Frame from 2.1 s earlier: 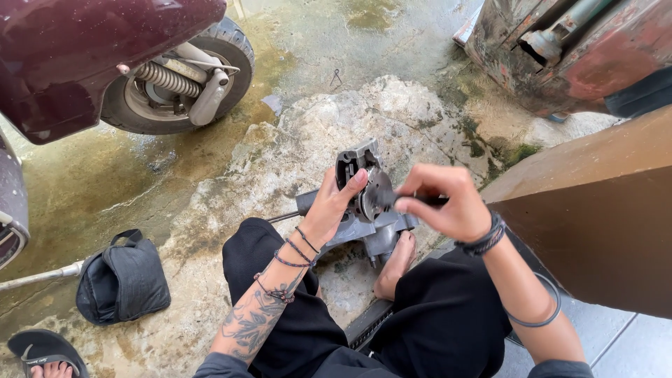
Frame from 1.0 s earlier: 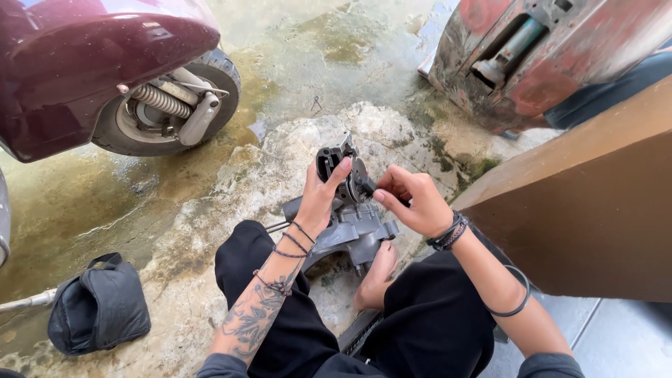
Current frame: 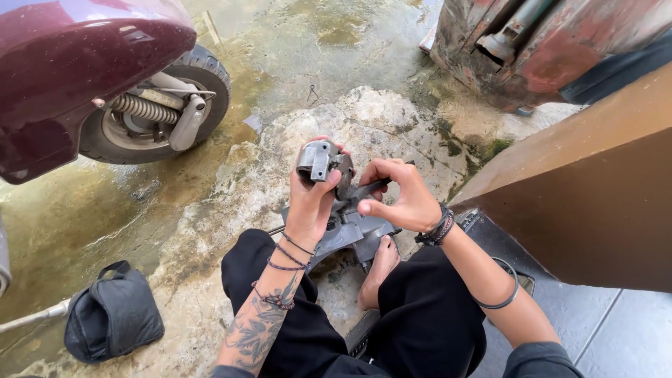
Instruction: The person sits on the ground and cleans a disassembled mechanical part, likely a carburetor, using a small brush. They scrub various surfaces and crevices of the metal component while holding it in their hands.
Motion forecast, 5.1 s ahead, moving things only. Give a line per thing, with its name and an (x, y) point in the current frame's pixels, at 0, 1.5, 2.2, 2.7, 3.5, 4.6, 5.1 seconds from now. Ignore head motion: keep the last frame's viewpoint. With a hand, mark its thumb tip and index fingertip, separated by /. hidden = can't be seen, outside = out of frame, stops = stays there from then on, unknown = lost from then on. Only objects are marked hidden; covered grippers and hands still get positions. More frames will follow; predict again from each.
grey metal mechanical part: (323, 168) (323, 178) (322, 180) (321, 183) (327, 176) (310, 163) (317, 174)
small black brush: (378, 184) (388, 166) (389, 161) (389, 167) (389, 166) (385, 175) (372, 184)
left hand: (341, 170)/(325, 139) (335, 181)/(332, 150) (334, 186)/(337, 156) (331, 190)/(335, 155) (321, 176)/(333, 148) (334, 184)/(320, 142) (348, 196)/(331, 157)
right hand: (351, 207)/(359, 190) (343, 197)/(360, 175) (341, 203)/(362, 175) (344, 206)/(365, 180) (351, 187)/(367, 173) (370, 179)/(368, 169) (362, 181)/(368, 186)

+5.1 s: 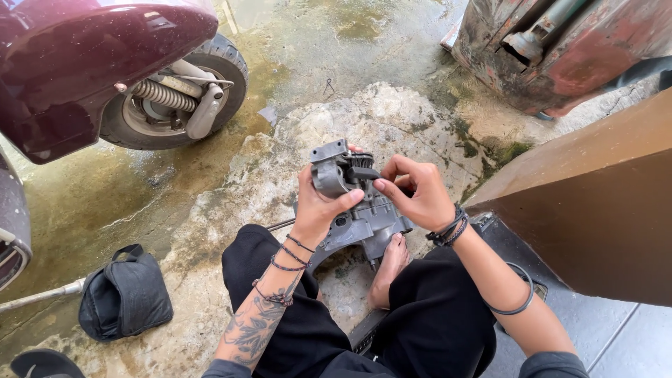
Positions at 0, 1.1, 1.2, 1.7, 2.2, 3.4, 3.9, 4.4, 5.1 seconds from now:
grey metal mechanical part: (336, 169) (336, 171) (341, 174) (341, 178) (335, 174) (346, 186) (353, 189) (309, 171) (342, 165)
small black brush: (391, 182) (396, 188) (392, 190) (384, 201) (389, 203) (396, 205) (397, 203) (379, 186) (387, 188)
left hand: (367, 193)/(351, 152) (329, 176)/(342, 148) (326, 174)/(345, 149) (328, 164)/(343, 152) (323, 164)/(339, 154) (363, 187)/(356, 167) (374, 191)/(360, 171) (305, 155)/(312, 149) (354, 166)/(343, 149)
right hand: (381, 179)/(385, 183) (386, 181)/(384, 188) (382, 187)/(383, 192) (384, 197)/(375, 201) (388, 207)/(381, 210) (391, 206)/(386, 212) (379, 205)/(385, 205) (388, 190)/(390, 187) (389, 184)/(379, 189)

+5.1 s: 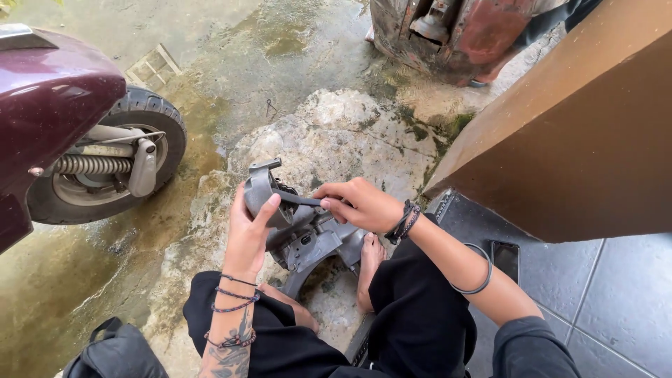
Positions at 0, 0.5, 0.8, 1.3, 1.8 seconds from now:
left hand: (278, 193)/(268, 177) (276, 192)/(270, 183) (264, 195)/(261, 185) (251, 193)/(258, 188) (252, 193)/(256, 188)
right hand: (322, 199)/(315, 206) (318, 201)/(315, 195) (314, 204)/(311, 203) (310, 214)/(310, 197) (317, 211)/(312, 202)

